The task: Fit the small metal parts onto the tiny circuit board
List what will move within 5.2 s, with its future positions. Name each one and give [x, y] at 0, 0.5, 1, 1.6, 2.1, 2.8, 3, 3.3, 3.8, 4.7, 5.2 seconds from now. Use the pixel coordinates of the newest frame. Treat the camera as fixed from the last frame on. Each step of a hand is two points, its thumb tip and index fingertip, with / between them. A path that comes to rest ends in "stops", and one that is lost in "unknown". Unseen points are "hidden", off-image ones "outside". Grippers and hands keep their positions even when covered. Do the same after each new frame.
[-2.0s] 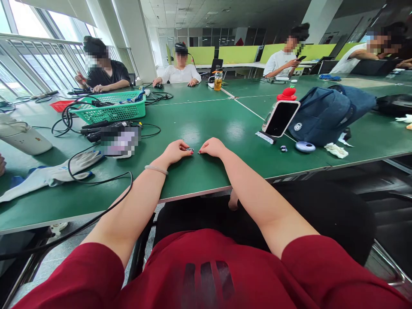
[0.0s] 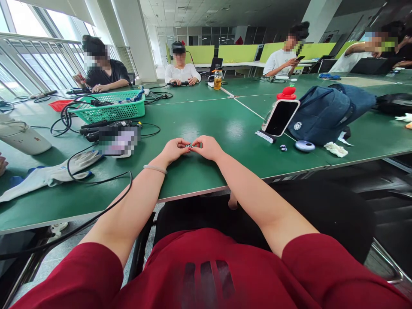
tiny circuit board: [190, 147] [189, 146] hidden hidden hidden hidden hidden hidden hidden [159, 141] [159, 141]
left hand: [194, 149]/[190, 146] [191, 149]/[192, 143] [155, 144]/[158, 140] [154, 142]/[154, 140] [190, 140]/[191, 138] [182, 138]/[183, 136] [178, 138]/[179, 135] [178, 137]/[179, 134] [169, 137]/[167, 135] [164, 140]/[164, 140] [164, 141]/[164, 141]
right hand: [191, 149]/[192, 148] [187, 150]/[193, 152] [188, 146]/[194, 150] [191, 145]/[196, 150] [196, 153]/[194, 148] [201, 148]/[198, 145] [202, 146]/[199, 145] [204, 145]/[199, 145] stops

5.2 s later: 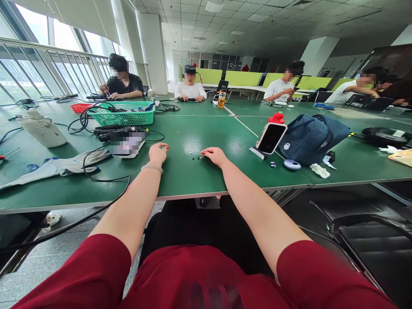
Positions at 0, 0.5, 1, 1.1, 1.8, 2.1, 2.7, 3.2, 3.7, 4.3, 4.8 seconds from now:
tiny circuit board: [163, 147] hidden hidden hidden hidden [187, 149] [191, 147] [192, 148] [194, 149] [189, 152] [189, 149]
left hand: [167, 147]/[167, 147] [169, 148]/[169, 149] [194, 153]/[195, 155] [194, 153]/[195, 154] [190, 151]/[192, 151] [189, 151]/[191, 148] [192, 150]/[193, 147] [194, 150]/[193, 147] [196, 151]/[193, 149] [190, 152]/[189, 150] [189, 151]/[193, 147]
right hand: [205, 153]/[200, 153] [200, 159]/[196, 151] [197, 158]/[194, 151] [195, 159]/[192, 150] [194, 156]/[191, 158] [200, 151]/[196, 153] [198, 150]/[196, 150] [197, 149]/[193, 149] [198, 148]/[195, 149] [199, 156]/[196, 155] [199, 152]/[197, 155]

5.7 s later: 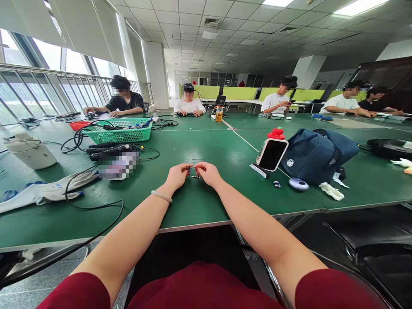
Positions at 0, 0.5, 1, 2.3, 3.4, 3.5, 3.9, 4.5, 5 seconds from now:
right hand: [198, 169]/[194, 168] [196, 171]/[195, 167] [197, 171]/[196, 167] [195, 177]/[194, 179] [196, 170]/[195, 171] [196, 174]/[195, 175] [192, 179]/[193, 182] [199, 165]/[199, 167] [195, 168]/[193, 170]

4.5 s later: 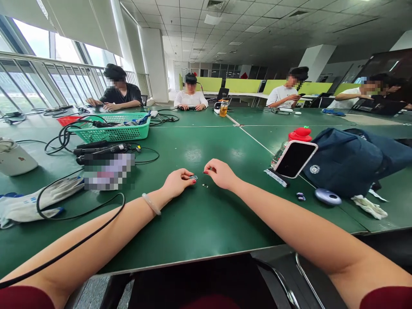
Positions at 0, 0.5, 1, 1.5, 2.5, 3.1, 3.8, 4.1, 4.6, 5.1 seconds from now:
right hand: [206, 171]/[206, 174] [201, 176]/[200, 179] [199, 177]/[198, 181] [210, 181]/[205, 181] [204, 178]/[199, 178] [200, 179]/[198, 180] stops

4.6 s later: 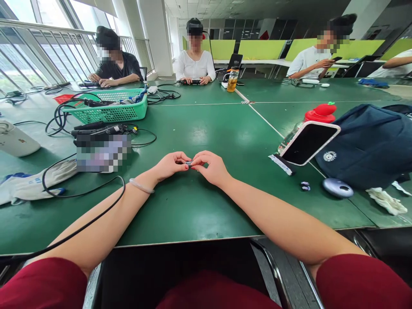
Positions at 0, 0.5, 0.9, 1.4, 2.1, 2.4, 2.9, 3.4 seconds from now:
left hand: [192, 168]/[189, 163] [191, 168]/[189, 163] [191, 167]/[189, 162] [192, 165]/[192, 159] [159, 257]/[174, 249] [114, 261]/[104, 249] [125, 258]/[120, 269] [115, 282]/[113, 288]
right hand: [191, 166]/[191, 166] [191, 166]/[190, 166] [192, 165]/[190, 164] [191, 166]/[192, 162] [197, 167]/[199, 169] stops

